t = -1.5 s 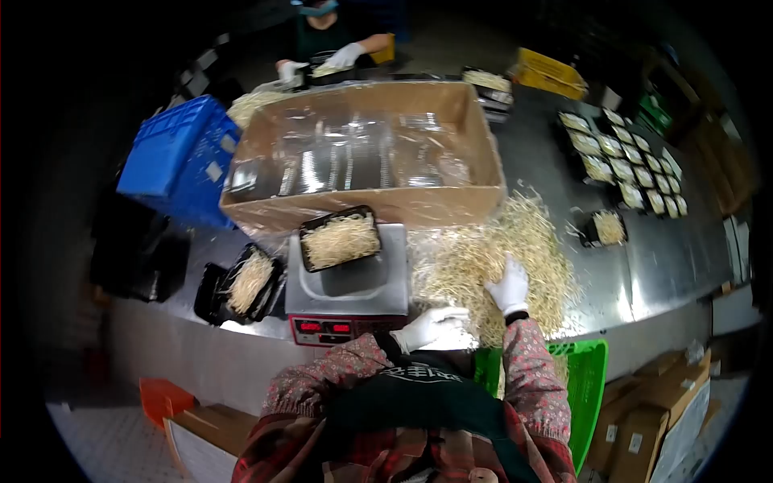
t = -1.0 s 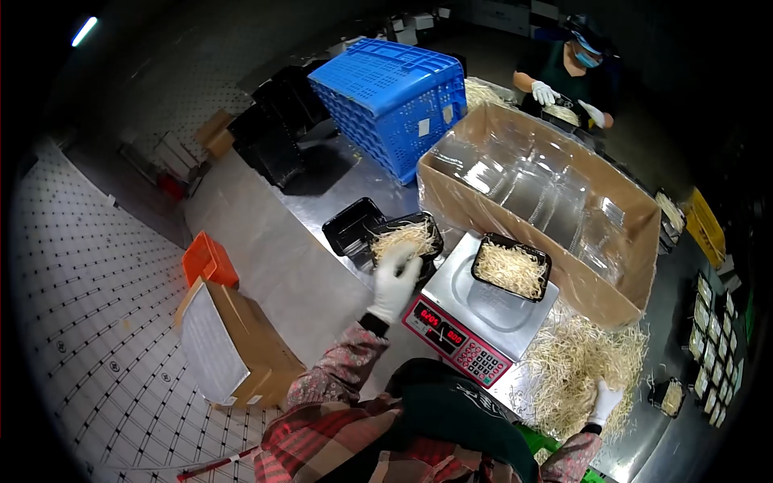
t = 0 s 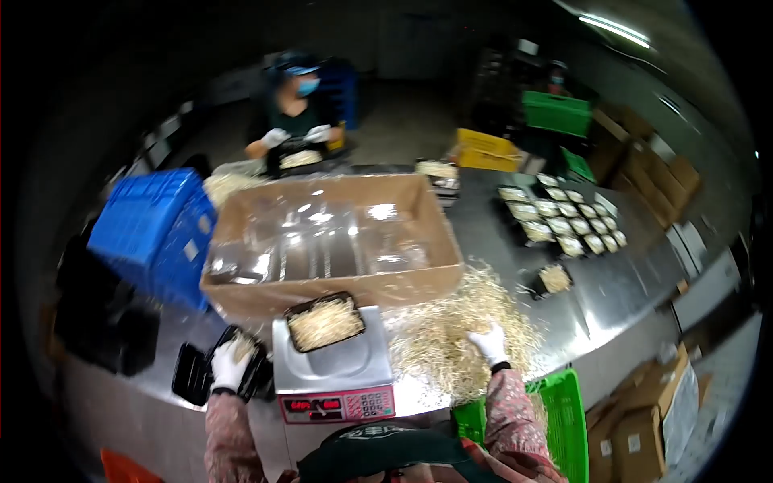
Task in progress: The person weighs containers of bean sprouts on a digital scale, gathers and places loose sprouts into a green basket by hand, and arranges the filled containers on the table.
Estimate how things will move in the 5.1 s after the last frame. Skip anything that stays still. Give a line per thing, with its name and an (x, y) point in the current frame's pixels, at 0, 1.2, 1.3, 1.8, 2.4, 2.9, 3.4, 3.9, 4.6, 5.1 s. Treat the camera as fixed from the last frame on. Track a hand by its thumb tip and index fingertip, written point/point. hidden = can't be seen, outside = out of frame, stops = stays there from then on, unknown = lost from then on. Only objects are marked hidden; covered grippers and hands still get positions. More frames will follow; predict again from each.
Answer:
black plastic tray: (191, 372) (165, 311) (252, 295) (458, 348) (439, 335) (414, 329) (229, 346) (234, 358) stops
black plastic tray: hidden hidden (186, 375) (186, 375) (186, 375) (186, 375) (186, 375) (186, 375) (172, 330) (171, 360)
left hand: (249, 356)/(239, 343) (180, 352)/(175, 350) (246, 345)/(237, 338) (434, 363)/(432, 356) (418, 363)/(415, 358) (394, 360)/(388, 355) (234, 381)/(225, 384) (190, 399)/(183, 392) (188, 369)/(184, 363) (188, 387)/(183, 385)
right hand: (468, 335)/(486, 319) (460, 340)/(471, 326) (468, 334)/(474, 322) (452, 355)/(449, 321) (488, 318)/(498, 295) (454, 311)/(445, 289) (444, 290)/(433, 285) (446, 300)/(437, 296) (480, 313)/(474, 308) (319, 329)/(313, 303)

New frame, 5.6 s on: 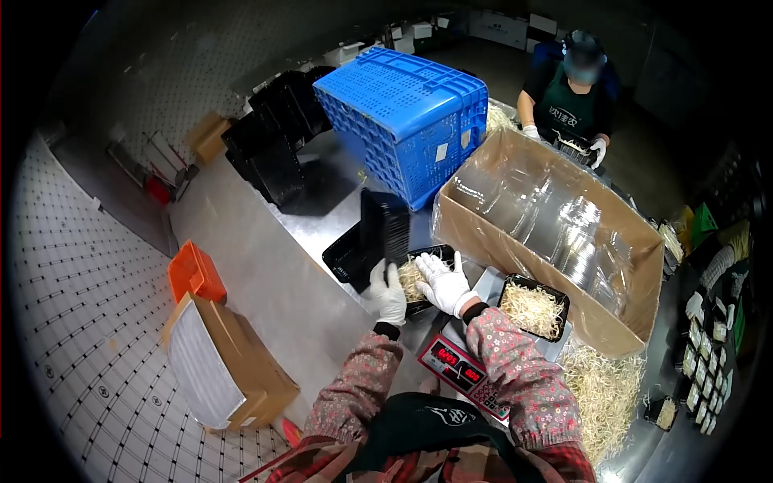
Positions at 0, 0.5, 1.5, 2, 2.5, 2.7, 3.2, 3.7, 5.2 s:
black plastic tray: (384, 229) (382, 213) (426, 257) (411, 257) stops
pile of loose bean sprouts: (600, 396) (600, 396) (600, 396) (600, 403) (611, 404) (607, 399) (616, 394) (599, 394) (596, 414)
left hand: (392, 265)/(388, 259) (386, 258)/(384, 245) (504, 316)/(514, 289) (543, 439)/(583, 424) (601, 408)/(610, 398) (588, 395)/(601, 380) (593, 407)/(603, 406) (593, 398)/(606, 381) (588, 388)/(598, 380)
right hand: (419, 285)/(419, 260) (432, 264)/(428, 245) (644, 414)/(658, 411) (566, 445)/(600, 421) (608, 426)/(618, 414) (604, 411)/(612, 399) (599, 405)/(600, 398) (647, 353)/(654, 350) (618, 444)/(625, 442)

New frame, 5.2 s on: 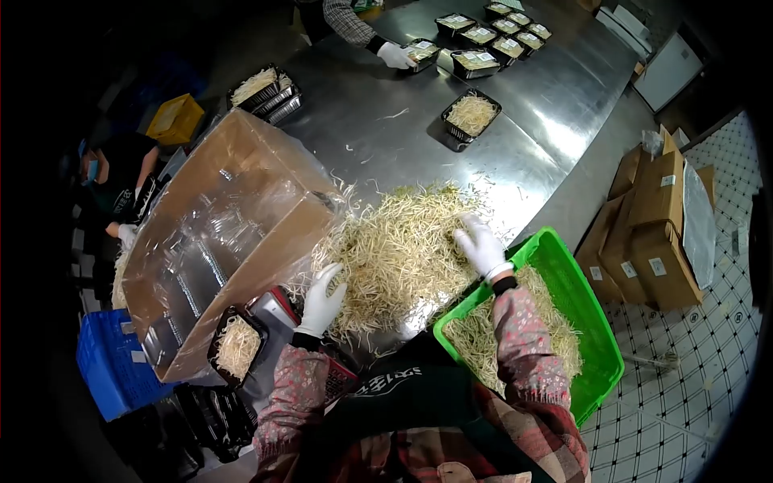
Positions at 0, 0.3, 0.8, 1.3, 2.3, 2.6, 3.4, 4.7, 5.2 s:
pile of loose bean sprouts: (399, 256) (383, 265) (374, 266) (366, 256) (317, 335) (307, 348) (360, 262) (327, 286) (321, 294)
left hand: (343, 286)/(340, 266) (338, 289)/(331, 271) (364, 258)/(348, 238) (388, 292)/(373, 249) (327, 258)/(317, 233) (332, 272)/(321, 238) (340, 255)/(318, 244) (332, 306)/(341, 288) (345, 309)/(330, 295)
right hand: (457, 232)/(463, 212) (440, 242)/(447, 223) (369, 241)/(384, 221) (401, 279)/(374, 239) (375, 223)/(363, 210) (374, 232)/(357, 215) (399, 225)/(418, 203) (410, 261)/(408, 245) (374, 276)/(388, 233)

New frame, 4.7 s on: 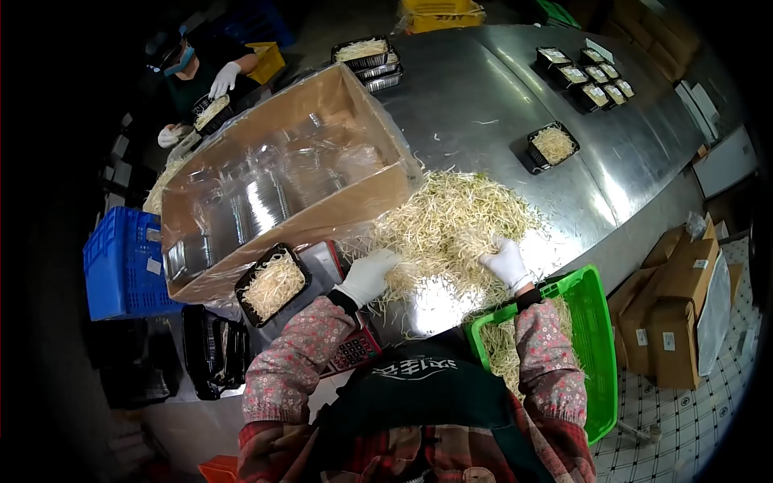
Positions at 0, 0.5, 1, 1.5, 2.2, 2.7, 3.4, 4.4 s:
black plastic tray: (204, 350) (204, 350) (204, 350) (204, 350) (204, 350) (204, 350) (168, 335) (389, 275)
left hand: (387, 274)/(402, 259) (394, 283)/(381, 266) (395, 318)/(397, 304) (371, 338)/(374, 323) (351, 348)/(356, 333) (210, 362)/(184, 361) (198, 377)/(193, 380) (359, 313)/(358, 307)
right hand: (474, 254)/(476, 240) (435, 258)/(460, 223) (417, 284)/(426, 239) (430, 287)/(438, 235) (414, 252)/(411, 245) (596, 266)/(627, 268) (441, 261)/(447, 227) (486, 216)/(480, 202)

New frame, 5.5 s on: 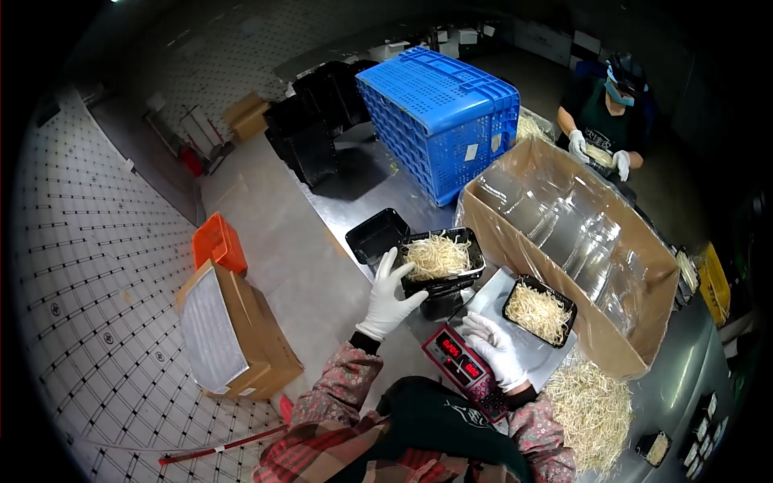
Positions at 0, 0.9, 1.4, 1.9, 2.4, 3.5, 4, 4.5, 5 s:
black plastic tray: (377, 235) (377, 235) (371, 239) (367, 231) (352, 183) (446, 224) stops
left hand: (421, 292)/(411, 263) (433, 231)/(433, 214) (368, 251)/(369, 251) (361, 250)/(362, 243) (340, 211)/(328, 207) (447, 263)/(453, 240) (541, 317)/(550, 300) (531, 330)/(537, 325) (535, 327)/(539, 323)
right hand: (470, 341)/(471, 314) (452, 277)/(442, 277) (454, 353)/(445, 340) (463, 378)/(463, 360) (481, 402)/(482, 385) (508, 412)/(512, 396) (540, 390)/(539, 378) (557, 319)/(560, 311) (546, 312)/(548, 310)

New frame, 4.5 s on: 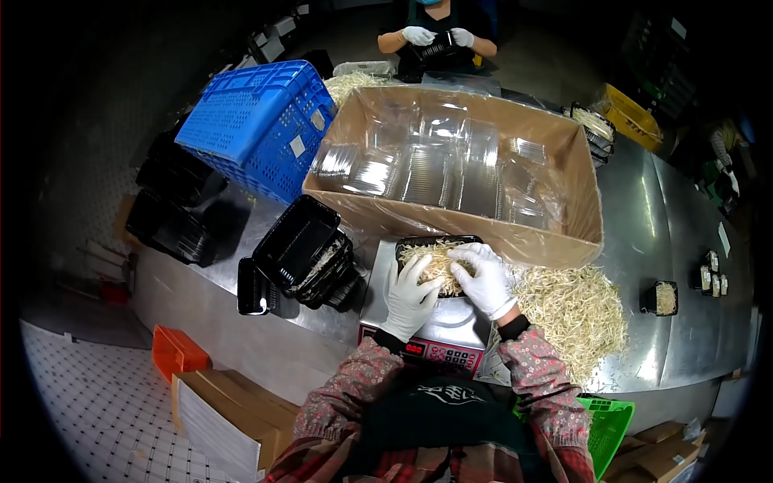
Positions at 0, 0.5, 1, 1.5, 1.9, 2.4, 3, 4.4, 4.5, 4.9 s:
pile of loose bean sprouts: (565, 318) (565, 318) (565, 318) (565, 318) (565, 318) (583, 325) (591, 315) (647, 335) (645, 340) (609, 321)
left hand: (437, 288)/(439, 281) (438, 285)/(439, 279) (439, 283)/(442, 276) (442, 280)/(435, 245) (469, 274)/(472, 241) (534, 347)/(550, 298) (566, 317)/(578, 311) (644, 312)/(665, 301) (644, 313)/(664, 302) (577, 301)/(589, 284)
right hand: (455, 266)/(453, 256) (442, 261)/(445, 258) (441, 258)/(447, 255) (612, 277)/(609, 272) (635, 378)/(644, 376) (578, 373)/(610, 364) (594, 344)/(601, 329) (667, 335)/(682, 310) (664, 336)/(682, 308) (631, 340)/(633, 334)

